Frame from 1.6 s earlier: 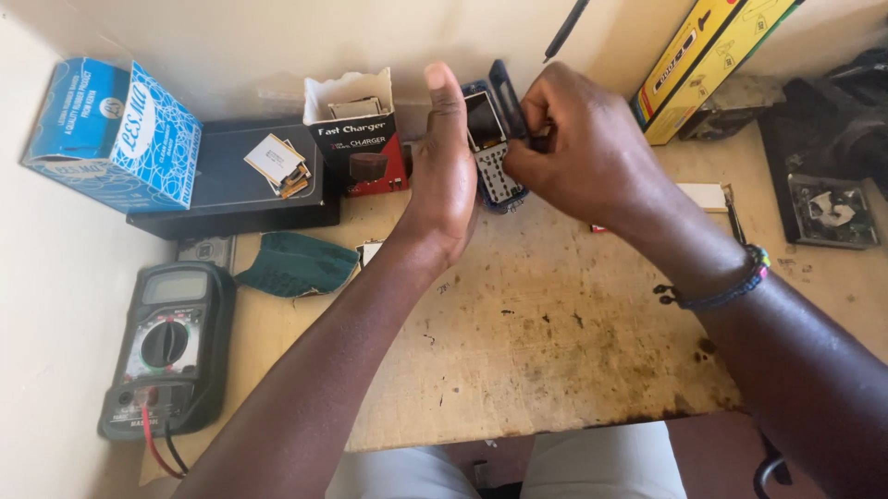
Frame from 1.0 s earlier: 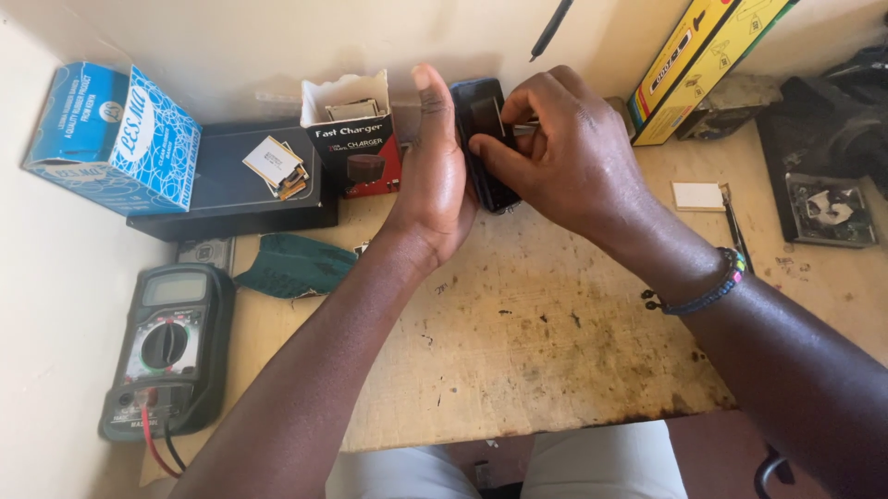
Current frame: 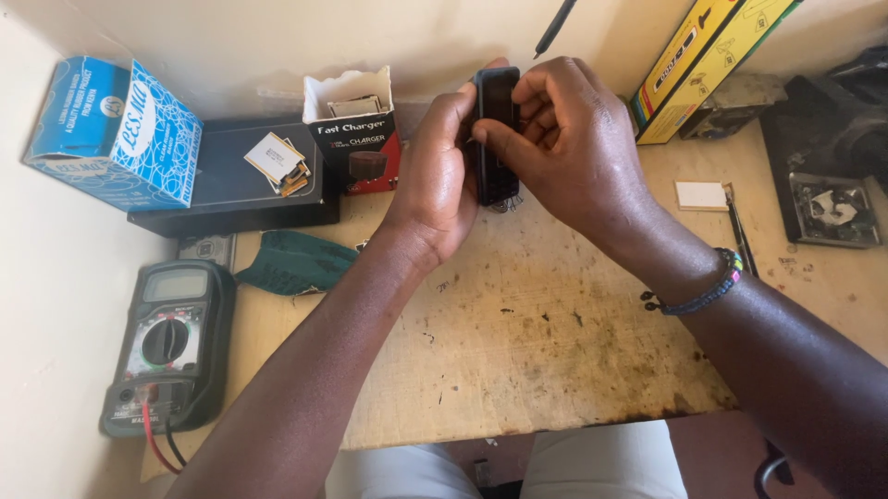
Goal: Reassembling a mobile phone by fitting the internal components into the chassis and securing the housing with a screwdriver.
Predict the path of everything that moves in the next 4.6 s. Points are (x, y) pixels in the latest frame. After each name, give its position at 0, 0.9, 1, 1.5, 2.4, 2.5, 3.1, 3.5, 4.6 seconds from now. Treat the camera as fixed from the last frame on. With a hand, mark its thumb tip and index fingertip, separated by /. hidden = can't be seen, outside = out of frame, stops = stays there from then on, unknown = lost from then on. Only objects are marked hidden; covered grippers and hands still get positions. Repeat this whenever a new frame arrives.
blue keypad mobile phone: (497, 136) (473, 123) (474, 125) (474, 129) (492, 142) (499, 136) (529, 102) (551, 78) (507, 121)
left hand: (464, 86)/(507, 61) (483, 88)/(492, 88) (489, 89)/(490, 92) (492, 96)/(488, 102) (526, 118)/(513, 112) (526, 110)/(520, 97) (503, 117)/(519, 116) (529, 137)/(536, 142) (558, 118)/(516, 106)
right hand: (479, 127)/(523, 107) (490, 154)/(512, 147) (488, 157)/(514, 150) (488, 161)/(515, 156) (514, 86)/(520, 99) (526, 75)/(531, 84) (541, 61)/(542, 59) (568, 43)/(566, 43) (528, 184)/(539, 183)

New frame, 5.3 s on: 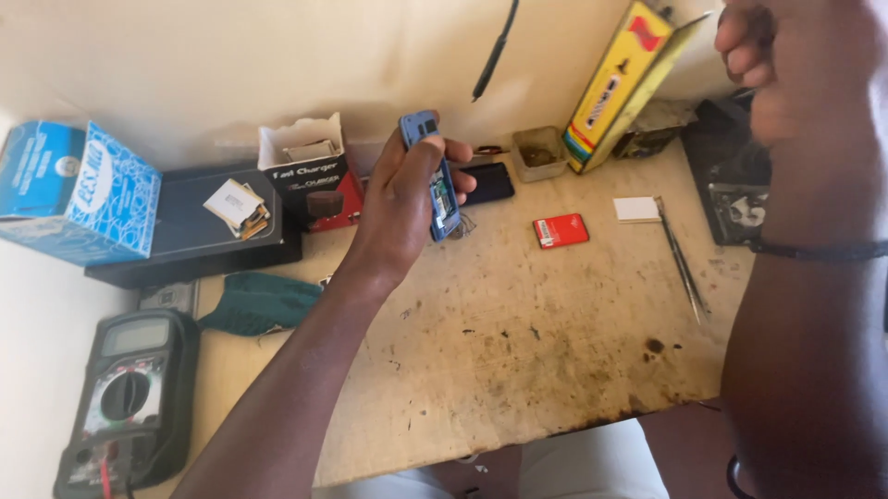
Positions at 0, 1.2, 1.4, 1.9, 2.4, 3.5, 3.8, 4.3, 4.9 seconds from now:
blue keypad mobile phone: (433, 177) (445, 188) (445, 188) (414, 167) (412, 169) (448, 209) (447, 211) (445, 210) (430, 199)
green-handled screwdriver: hidden (718, 13) outside (549, 78) (505, 111) (527, 98) (521, 102) (513, 110) (501, 121)
left hand: (433, 142)/(450, 122) (445, 150)/(459, 131) (444, 148)/(460, 132) (418, 136)/(436, 122) (419, 134)/(430, 133) (472, 178)/(477, 159) (471, 177)/(476, 159) (469, 175)/(473, 153) (448, 172)/(455, 156)
right hand: (747, 6)/(752, 2) (700, 14)/(698, 30) outside (518, 74)/(549, 24) (486, 126)/(500, 91) (516, 98)/(562, 71) (508, 101)/(555, 77) (499, 109)/(543, 87) (497, 102)/(498, 105)

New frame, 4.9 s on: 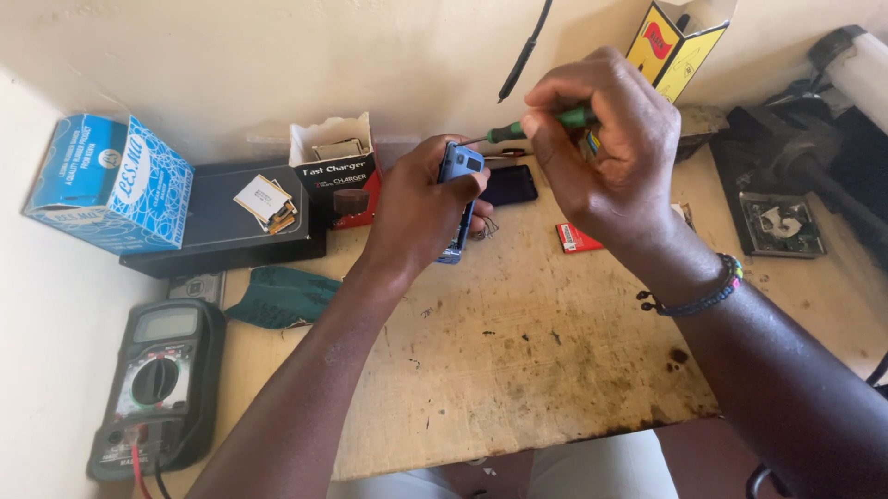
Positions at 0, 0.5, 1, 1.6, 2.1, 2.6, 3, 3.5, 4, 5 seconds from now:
green-handled screwdriver: (538, 125) (528, 122) (532, 120) (526, 119) (545, 106) (556, 127) (555, 130) (585, 122) (566, 123) (570, 124)
left hand: (478, 174)/(483, 158) (468, 172)/(474, 141) (471, 166)/(471, 140) (473, 159)/(472, 141) (467, 162)/(469, 138) (470, 162)/(469, 145) (469, 164)/(468, 146) (466, 174)/(462, 148) (476, 185)/(488, 155) (473, 152)/(470, 142)
right hand: (535, 106)/(536, 109) (513, 124)/(517, 82) (500, 111)/(524, 88) (518, 124)/(517, 98) (524, 98)/(552, 100) (548, 138)/(551, 131) (548, 139)/(550, 134) (574, 111)/(586, 113) (549, 116)/(583, 123) (554, 116)/(592, 123)

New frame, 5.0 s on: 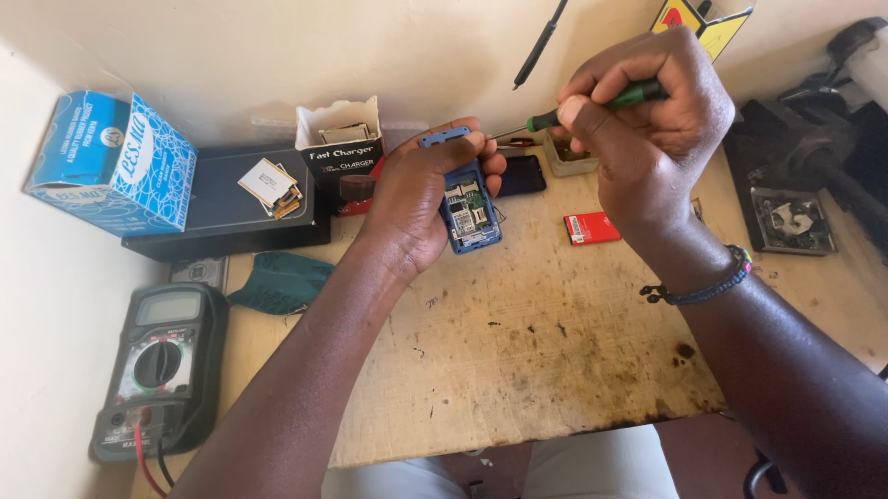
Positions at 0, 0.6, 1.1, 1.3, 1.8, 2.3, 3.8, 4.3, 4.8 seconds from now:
green-handled screwdriver: (583, 107) (580, 108) (578, 105) (575, 105) (562, 110) (550, 112) (543, 104) (564, 112) (556, 119)
left hand: (481, 137)/(477, 126) (480, 136)/(475, 122) (482, 143)/(477, 124) (482, 159)/(488, 126) (487, 160)/(496, 130) (482, 160)/(491, 130) (470, 158)/(478, 129) (476, 125)/(454, 112) (470, 126)/(483, 146)
right hand: (566, 98)/(606, 105) (563, 108)/(596, 102) (567, 112)/(598, 99) (565, 114)/(593, 105) (552, 110)/(578, 109) (532, 83)/(551, 96) (504, 96)/(544, 68) (559, 126)/(561, 110) (547, 131)/(550, 123)

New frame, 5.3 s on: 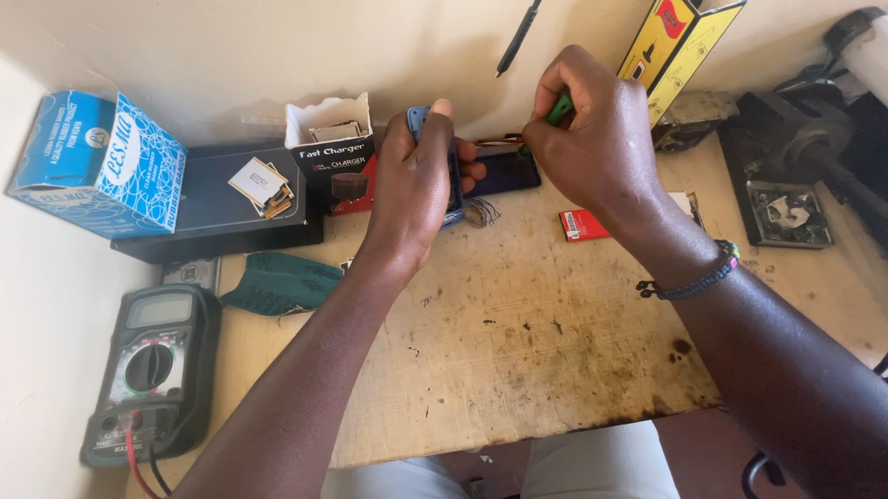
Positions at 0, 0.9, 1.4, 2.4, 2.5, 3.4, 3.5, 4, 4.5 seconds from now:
blue keypad mobile phone: (437, 166) (455, 165) (463, 168) (462, 167) (463, 167) (456, 164) stops
green-handled screwdriver: (555, 116) (589, 105) (533, 133) (530, 140) (528, 142) (516, 133) stops
left hand: (441, 107)/(453, 131) (417, 106)/(469, 125) (427, 108)/(485, 132) (432, 108)/(483, 129) (433, 107)/(481, 127) (423, 106)/(468, 124) stops
right hand: (545, 128)/(547, 118) (572, 99)/(608, 94) (517, 138)/(548, 125) (503, 134)/(530, 135) (504, 138)/(530, 137) (491, 126)/(510, 118) (486, 122)/(519, 117) (485, 126)/(515, 119) (497, 144)/(506, 113)

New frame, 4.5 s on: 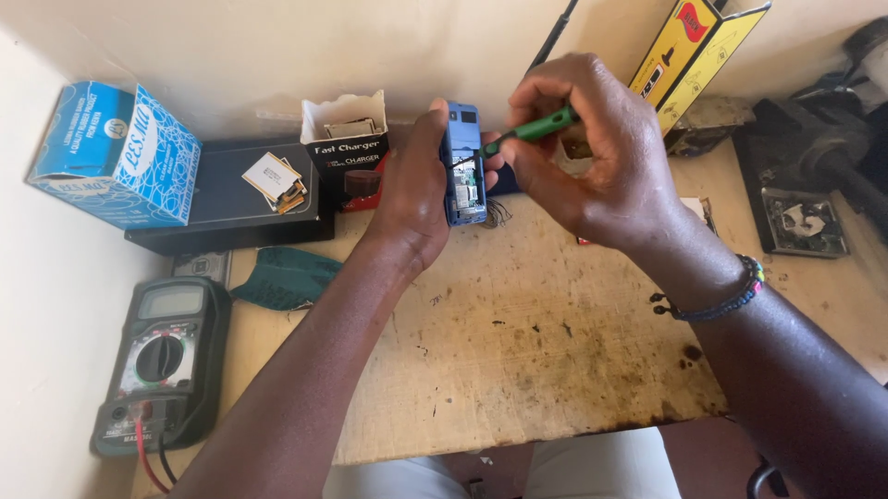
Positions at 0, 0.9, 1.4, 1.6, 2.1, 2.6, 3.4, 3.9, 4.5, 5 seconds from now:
green-handled screwdriver: (527, 133) (520, 129) (524, 130) (524, 127) (548, 133) (542, 135) (565, 126) (585, 105) stops
left hand: (437, 104)/(485, 127) (434, 101)/(481, 120) (435, 102)/(484, 128) (435, 100)/(481, 127) (428, 97)/(475, 122) (428, 98)/(473, 118) (434, 102)/(492, 135) (489, 149)/(492, 141) stops
right hand: (512, 143)/(522, 112) (510, 147)/(510, 86) (492, 133)/(519, 96) (491, 128)/(528, 103) (542, 133)/(538, 135) (522, 137)/(530, 135) (536, 119)/(566, 110) (560, 100)/(603, 88) stops

